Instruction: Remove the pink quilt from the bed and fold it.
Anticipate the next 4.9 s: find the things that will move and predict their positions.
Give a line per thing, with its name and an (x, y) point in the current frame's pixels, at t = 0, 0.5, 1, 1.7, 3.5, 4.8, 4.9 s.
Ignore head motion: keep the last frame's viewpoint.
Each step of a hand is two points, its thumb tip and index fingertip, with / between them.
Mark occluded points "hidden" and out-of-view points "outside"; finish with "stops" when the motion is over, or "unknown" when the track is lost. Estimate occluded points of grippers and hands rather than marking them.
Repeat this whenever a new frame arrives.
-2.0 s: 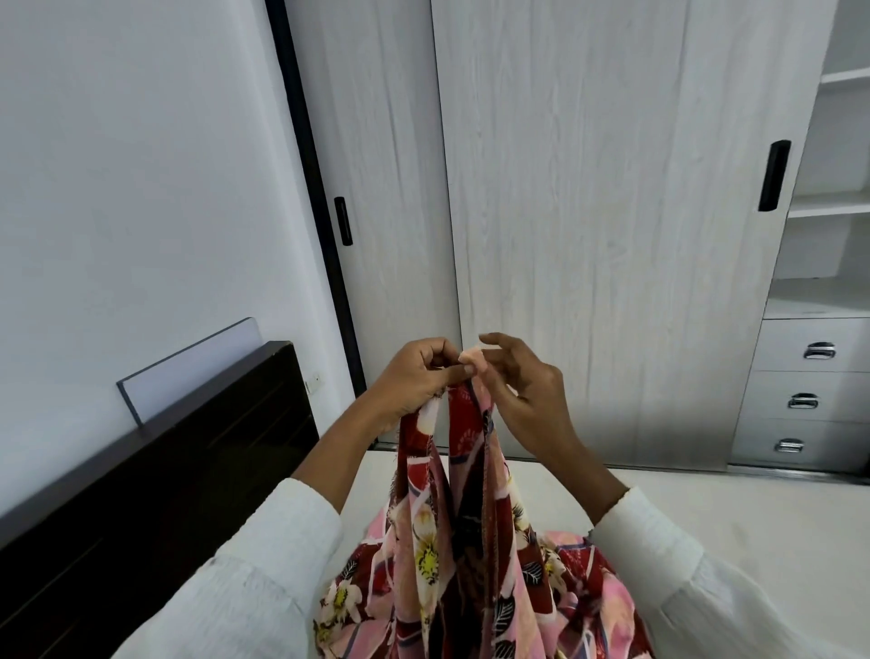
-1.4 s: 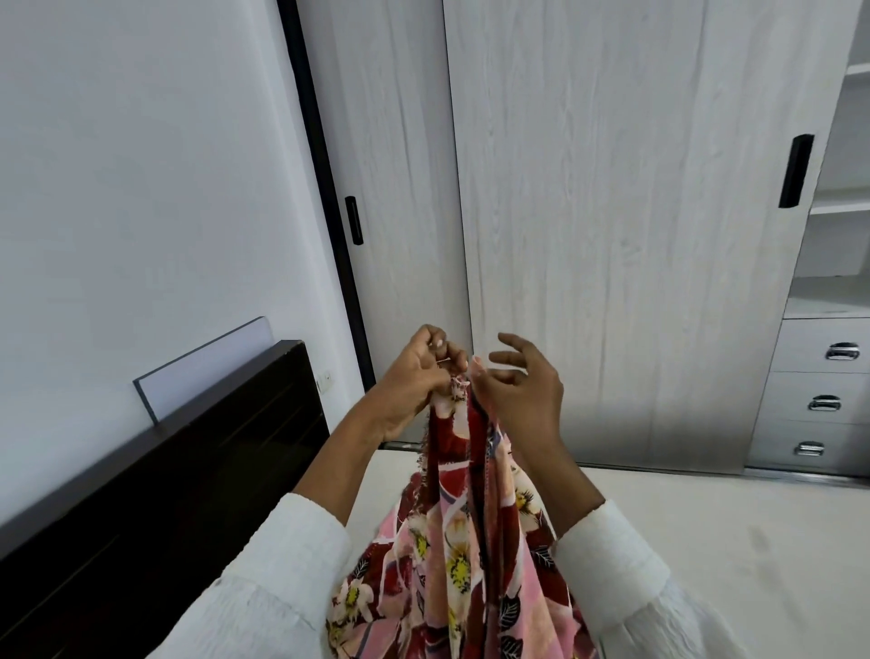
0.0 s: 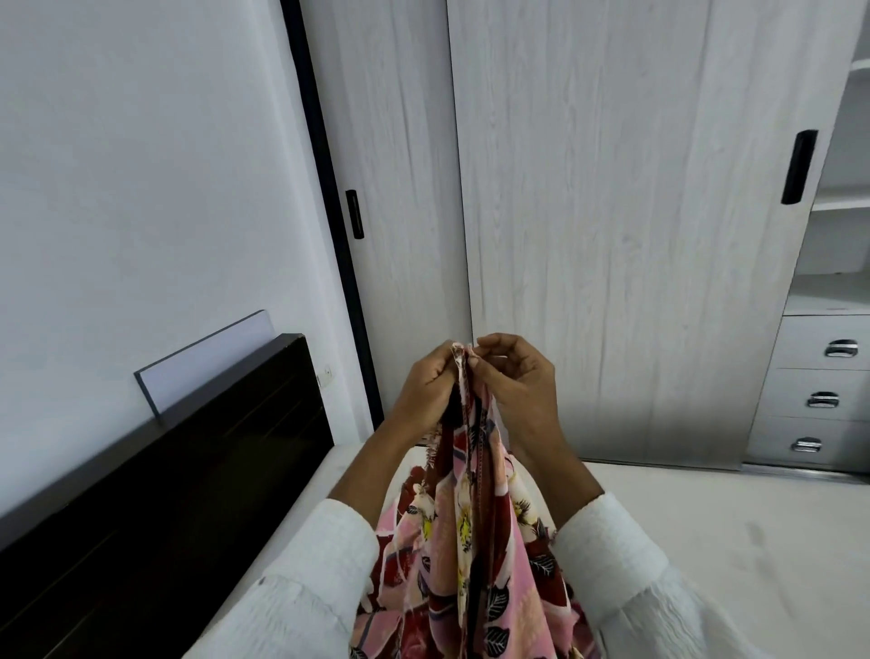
pink and red floral quilt: (469, 550) (494, 554) (539, 569) (526, 622) (570, 658) (497, 535) (496, 538)
left hand: (458, 353)/(478, 358) (495, 291)/(503, 301) (521, 254)/(525, 260) (430, 288)/(438, 291) (549, 388)/(590, 411) (344, 399)/(346, 411) (361, 412)/(369, 420)
right hand: (473, 359)/(475, 343) (503, 431)/(523, 408) (622, 613)/(615, 625) (657, 646)/(645, 650) (711, 609)/(705, 586) (594, 433)/(601, 435) (571, 442)/(573, 441)

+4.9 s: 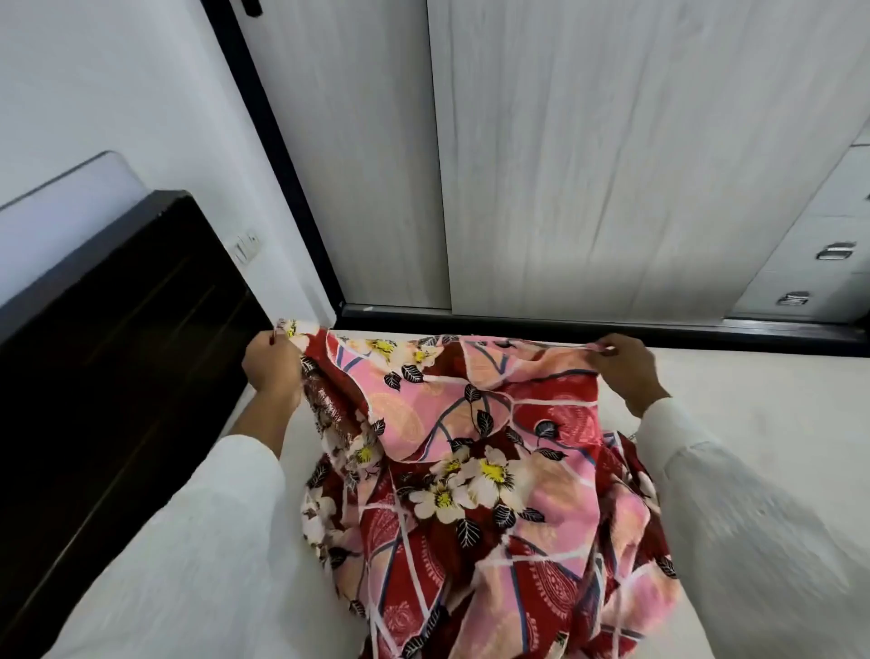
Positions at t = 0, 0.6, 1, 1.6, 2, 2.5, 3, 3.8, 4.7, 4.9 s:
pink and red floral quilt: (483, 496) (466, 454) (460, 489) (497, 566) (522, 609) (514, 626) (479, 510) outside hidden outside
left hand: (276, 331)/(292, 340) (302, 286)/(310, 291) (399, 342)/(411, 356) (448, 421)/(461, 418) (463, 472)/(514, 452) (472, 505)/(410, 450) (311, 270)/(314, 238) unknown
right hand: (587, 356)/(588, 353) (570, 286)/(569, 291) (464, 329)/(469, 334) (469, 413)/(463, 401) (515, 446)/(516, 423) (634, 457)/(596, 447) (563, 292)/(588, 203) unknown

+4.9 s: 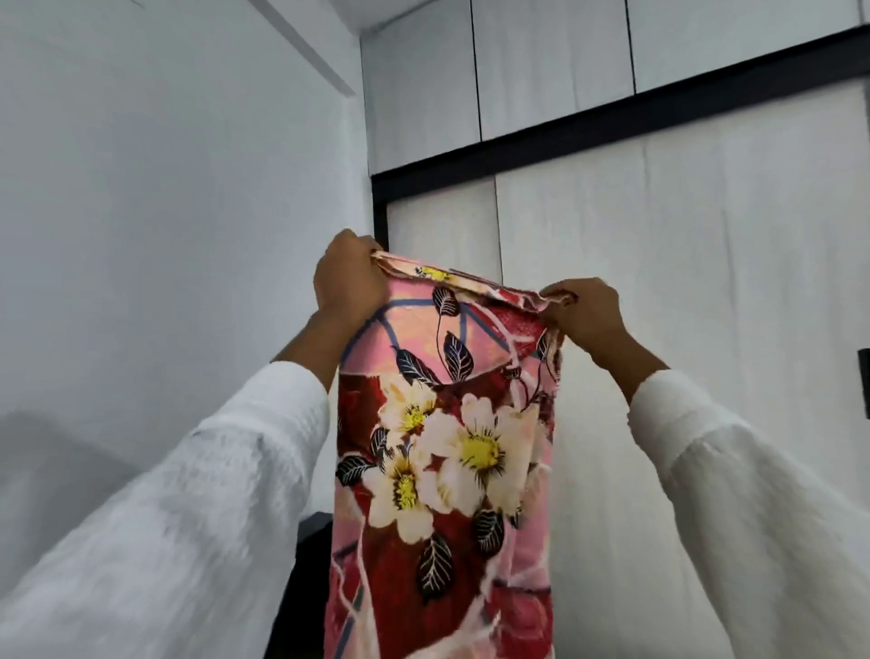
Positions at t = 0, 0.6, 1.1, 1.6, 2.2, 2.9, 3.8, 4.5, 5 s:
pink and red floral quilt: (446, 462) (418, 516) (430, 565) (426, 558) (407, 570) (388, 574) (375, 600) (383, 565) (525, 368)
left hand: (362, 262)/(378, 253) (370, 335)/(359, 300) (446, 376)/(434, 388) (436, 352)/(432, 350) (423, 344)/(419, 340) (399, 340)/(394, 334) (396, 345)/(385, 340) (395, 321)/(388, 313) (287, 262)/(280, 261)
right hand: (545, 312)/(542, 297) (472, 334)/(479, 343) (472, 380)/(480, 366) (452, 637)/(433, 642) outside outside outside outside (623, 290)/(618, 292)

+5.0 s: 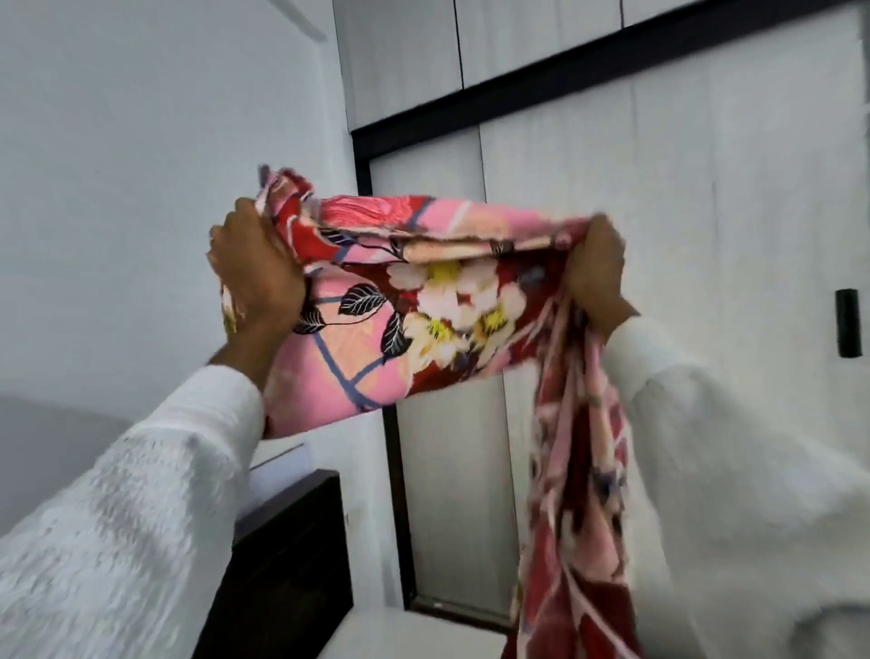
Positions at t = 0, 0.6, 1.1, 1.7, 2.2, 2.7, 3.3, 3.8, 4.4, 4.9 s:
pink and red floral quilt: (503, 319) (521, 415) (533, 458) (491, 518) outside outside outside outside outside outside
left hand: (253, 219)/(247, 218) (300, 253)/(293, 257) (376, 328)/(375, 336) (272, 507)/(292, 500) outside outside outside outside outside (525, 624)/(533, 658)
right hand: (588, 234)/(585, 237) (611, 349)/(613, 347) (601, 406)/(619, 413) (527, 511)/(518, 498) outside outside outside outside outside outside

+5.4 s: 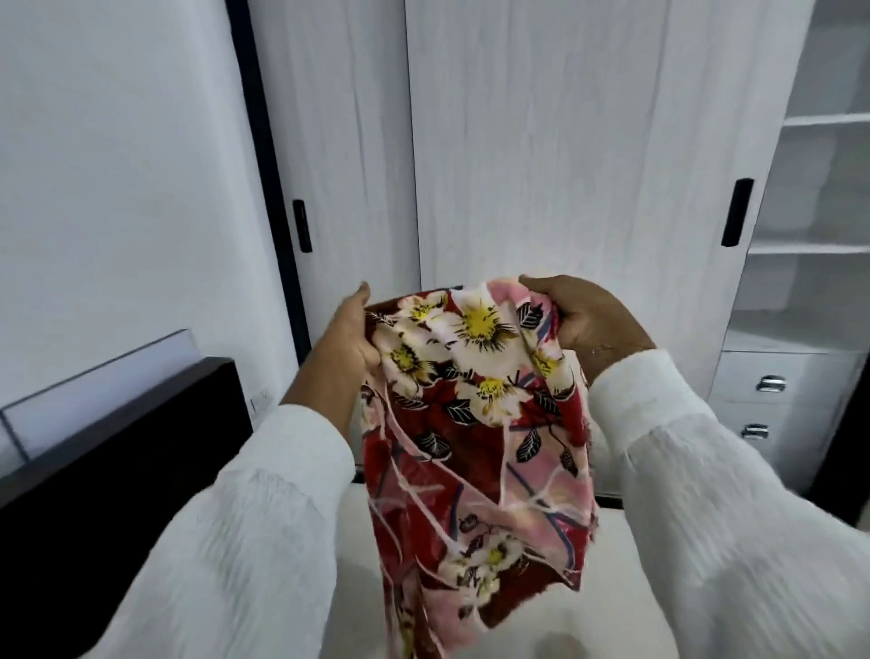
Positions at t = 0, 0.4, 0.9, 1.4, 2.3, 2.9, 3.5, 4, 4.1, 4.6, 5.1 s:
pink and red floral quilt: (476, 435) (494, 439) (495, 433) (482, 468) (488, 480) outside outside outside outside (452, 651) outside
left hand: (376, 273)/(412, 307) (372, 258)/(397, 289) (430, 257)/(455, 274) (413, 293)/(420, 307) (411, 439)/(411, 440) outside (381, 652)/(385, 639) outside outside (420, 603)/(419, 618) outside
right hand: (519, 273)/(498, 279) (517, 265)/(492, 260) (536, 273)/(534, 238) (517, 309)/(517, 304) (547, 450)/(546, 442) outside outside/(553, 622) outside outside (488, 619)/(487, 620) outside

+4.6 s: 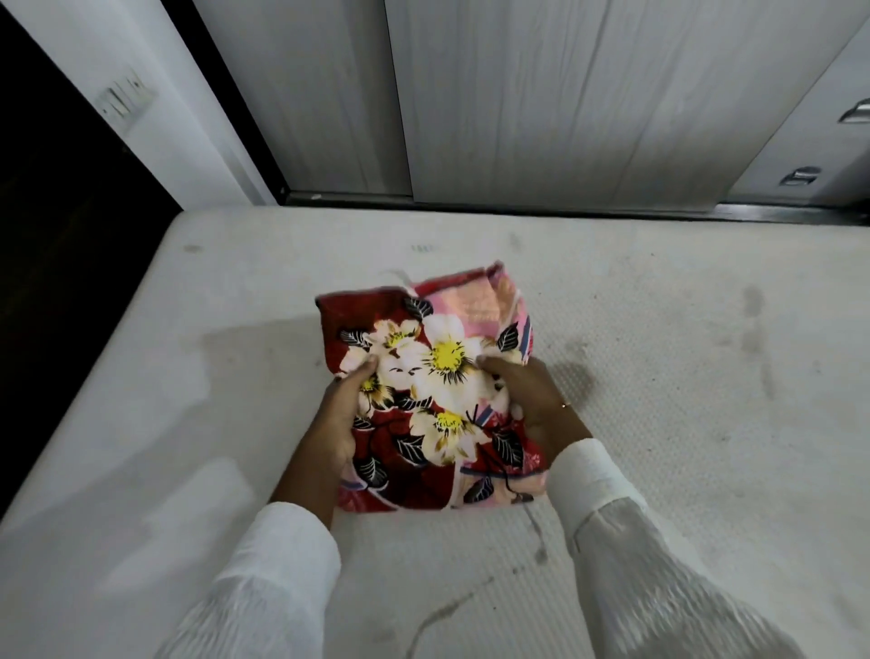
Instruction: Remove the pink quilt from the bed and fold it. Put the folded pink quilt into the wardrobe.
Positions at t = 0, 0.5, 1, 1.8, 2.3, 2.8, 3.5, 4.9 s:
pink and red floral quilt: (432, 394) (456, 501) (460, 513) outside hidden hidden hidden hidden
left hand: (385, 352)/(388, 364) (382, 510)/(384, 531) (395, 453)/(367, 470) outside unknown
right hand: (480, 365)/(479, 364) (533, 483)/(535, 524) (535, 452)/(551, 465) outside unknown

